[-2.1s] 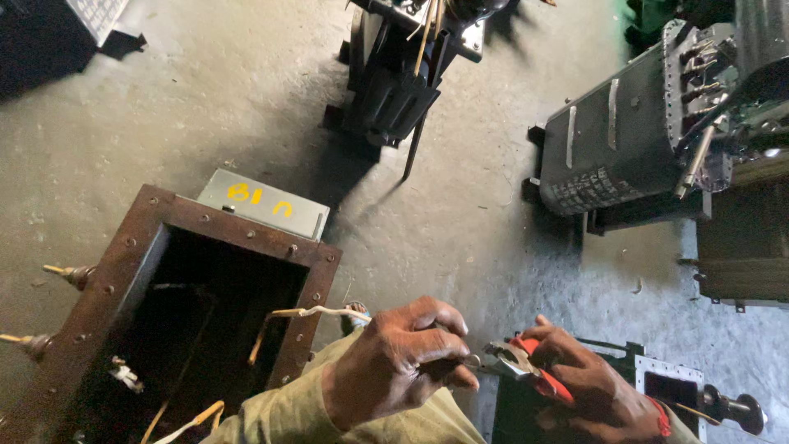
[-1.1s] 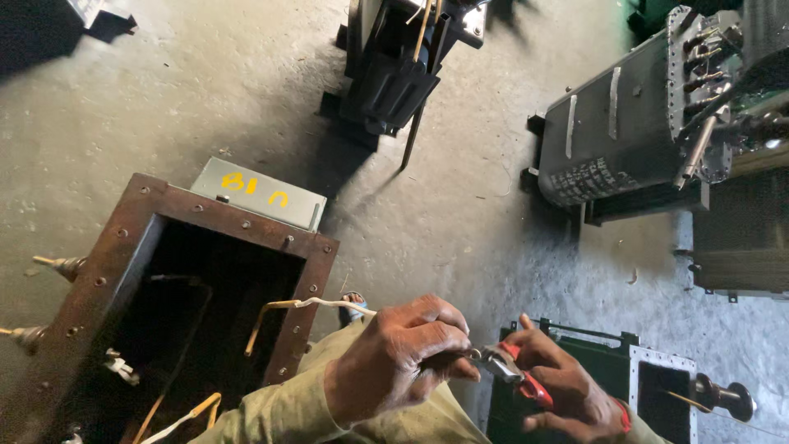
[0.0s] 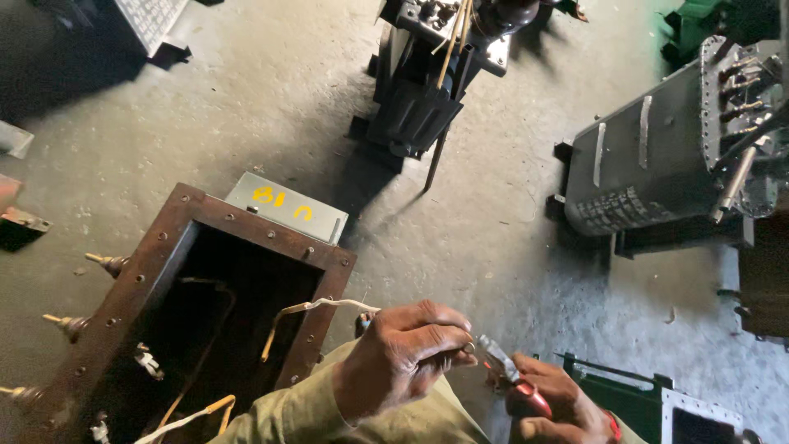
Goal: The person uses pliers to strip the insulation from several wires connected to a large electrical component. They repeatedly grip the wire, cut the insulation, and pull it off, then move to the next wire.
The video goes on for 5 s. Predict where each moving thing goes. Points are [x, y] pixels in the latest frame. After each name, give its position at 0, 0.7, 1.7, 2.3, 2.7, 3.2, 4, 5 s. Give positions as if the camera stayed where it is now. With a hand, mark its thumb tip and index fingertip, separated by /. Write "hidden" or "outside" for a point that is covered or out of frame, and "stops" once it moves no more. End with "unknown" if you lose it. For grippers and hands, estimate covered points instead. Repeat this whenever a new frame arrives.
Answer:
red-handled pliers: [513, 375] [454, 300] [415, 403] [418, 412] [431, 435] outside outside outside
paper-insulated lead wire: [351, 303] [312, 285] stops
paper-insulated lead wire: [166, 428] [166, 428] [225, 438] [245, 421] outside [297, 443] [294, 432] outside
paper-insulated lead wire: hidden [213, 443] [213, 443] [213, 443] outside outside stops
left hand: [471, 358]/[466, 337] [245, 443]/[164, 421] [357, 424]/[362, 412] [370, 415]/[378, 406] outside [220, 403]/[232, 364] [249, 380]/[251, 345] outside
right hand: [528, 431]/[511, 405] [423, 308]/[431, 291] outside/[398, 431] outside/[408, 437] outside outside outside outside

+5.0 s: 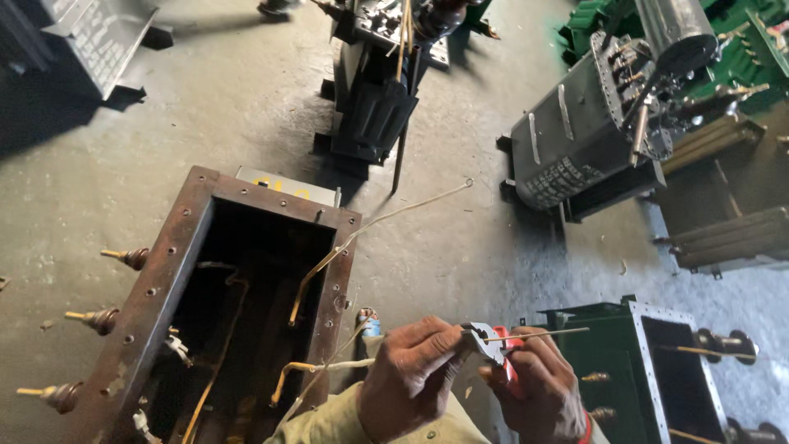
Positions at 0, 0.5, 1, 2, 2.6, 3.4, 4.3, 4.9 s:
red-handled pliers: [496, 349] [522, 337] [470, 358] [463, 383] [450, 364] [530, 313] [615, 255] [440, 371]
paper-insulated lead wire: [360, 363] [355, 350] [360, 355] [358, 354] [339, 359] [341, 359] [334, 354] [356, 347]
left hand: [458, 351]/[475, 332] [446, 338]/[450, 326] [445, 352]/[455, 343] [462, 374]/[420, 380] [443, 403]/[407, 380] [446, 389]/[389, 398] [410, 364]/[404, 372] [431, 354]/[433, 347]
right hand: [485, 369]/[504, 363] [502, 386]/[506, 366] [461, 400]/[473, 379] [463, 416]/[456, 396] [445, 429]/[428, 405] [506, 353]/[489, 326] [552, 315]/[550, 313] [450, 433]/[448, 408]

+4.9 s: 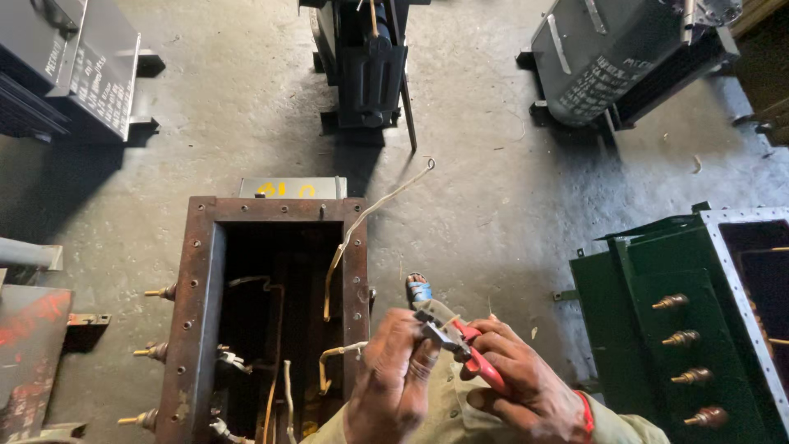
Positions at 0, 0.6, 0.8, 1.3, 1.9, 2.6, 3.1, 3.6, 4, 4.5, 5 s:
red-handled pliers: [459, 342] [456, 367] [560, 283] [477, 270] [519, 302] [504, 294] [518, 317] [517, 330] [507, 340] [505, 341] [518, 367]
paper-insulated lead wire: [356, 347] [356, 354] [349, 358] [355, 356] [339, 359] [330, 356] [337, 360] [328, 370] [334, 366] [338, 362] [345, 363]
left hand: [436, 338]/[438, 329] [472, 371]/[418, 383] [454, 370]/[395, 396] [435, 374]/[442, 364] [446, 343]/[436, 298] [425, 336]/[426, 321] [429, 331]/[429, 314] [440, 344]/[434, 324] [450, 356]/[445, 334] [452, 361]/[450, 338] [463, 384]/[458, 343]
right hand: [478, 402]/[472, 378] [476, 425]/[461, 414] [529, 335]/[504, 317] [453, 348]/[443, 328] [455, 337]/[451, 328] [453, 334]/[454, 326] [455, 336]/[454, 316] [501, 358]/[526, 346] [478, 367]/[503, 346] [473, 358]/[503, 346] [523, 412]/[518, 386]

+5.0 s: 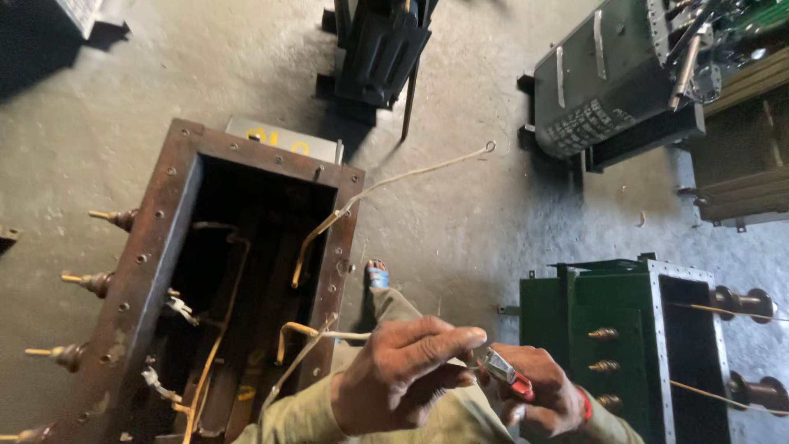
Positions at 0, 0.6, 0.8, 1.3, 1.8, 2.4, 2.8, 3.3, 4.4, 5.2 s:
red-handled pliers: [508, 375] [532, 415] [532, 421] [530, 422] [522, 412] [519, 415] [512, 409] [525, 411] [507, 380] [503, 378]
left hand: [470, 378]/[483, 336] [475, 419]/[477, 379] [475, 424]/[477, 384] [477, 409]/[480, 385] [480, 386]/[491, 360] [470, 383]/[485, 364] [467, 381]/[480, 364] [480, 394]/[476, 374] [465, 399]/[463, 380] [455, 404]/[463, 392]
right hand: [509, 419]/[502, 394] [582, 440]/outside [588, 440]/outside outside outside/[517, 443] outside/[524, 442] outside/[515, 439] outside [498, 411]/[512, 383] [498, 382]/[505, 379]

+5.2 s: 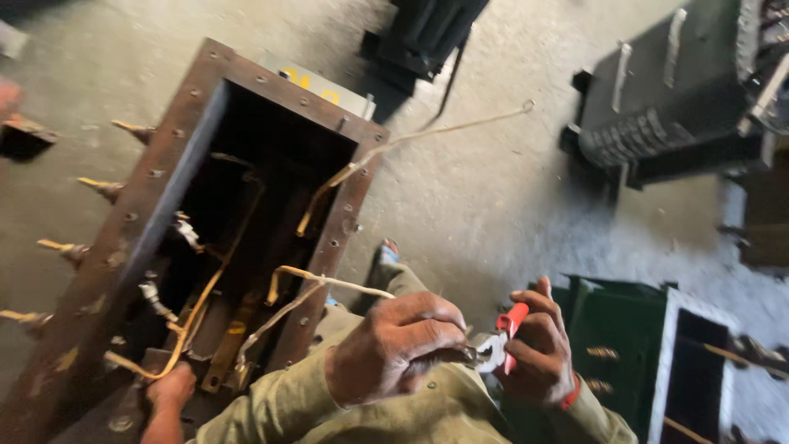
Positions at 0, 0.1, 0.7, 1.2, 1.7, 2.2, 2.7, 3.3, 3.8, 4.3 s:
red-handled pliers: [501, 345] [507, 343] [490, 259] [468, 252] [449, 276] [381, 308] [381, 420] [388, 397] [353, 416] [335, 433]
paper-insulated lead wire: [370, 290] [362, 290] [227, 243] stops
paper-insulated lead wire: [281, 314] [281, 314] [281, 314] [281, 314] [138, 429] outside outside [93, 435] outside outside
left hand: [450, 353]/[460, 341] [445, 354]/[464, 340] [423, 299]/[371, 276] [283, 405]/[196, 433] [205, 379]/[166, 342] outside outside outside outside outside
right hand: [494, 348]/[502, 346] [500, 366]/[499, 354] [508, 308]/[497, 297] [477, 299]/[472, 291] [362, 317]/[358, 307] [348, 368]/[345, 353] outside outside/[375, 423] outside outside

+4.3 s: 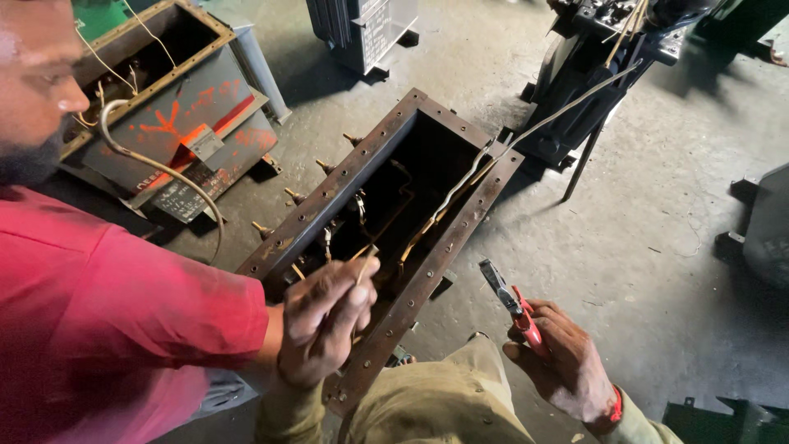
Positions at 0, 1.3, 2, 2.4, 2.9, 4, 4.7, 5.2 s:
red-handled pliers: [517, 311] [500, 318] [523, 337] [652, 313] [538, 340] [528, 321] [343, 361] [418, 320]
paper-insulated lead wire: [360, 274] [444, 309] [484, 326] [449, 305] [458, 313] [389, 306] [294, 397] hidden
left hand: [363, 291]/[367, 258] [452, 321]/[467, 300] [483, 343]/[500, 318] [450, 315]/[464, 301] [460, 316]/[475, 306] [384, 318]/[391, 275] [300, 380]/[314, 360] [372, 326]/[379, 315]
right hand: [508, 352]/[518, 335] [505, 349]/[516, 327] [501, 346]/[517, 342] [634, 379]/[612, 366] [517, 393]/[533, 372] [524, 367]/[537, 339] [382, 403]/[392, 370] [437, 372]/[443, 340]

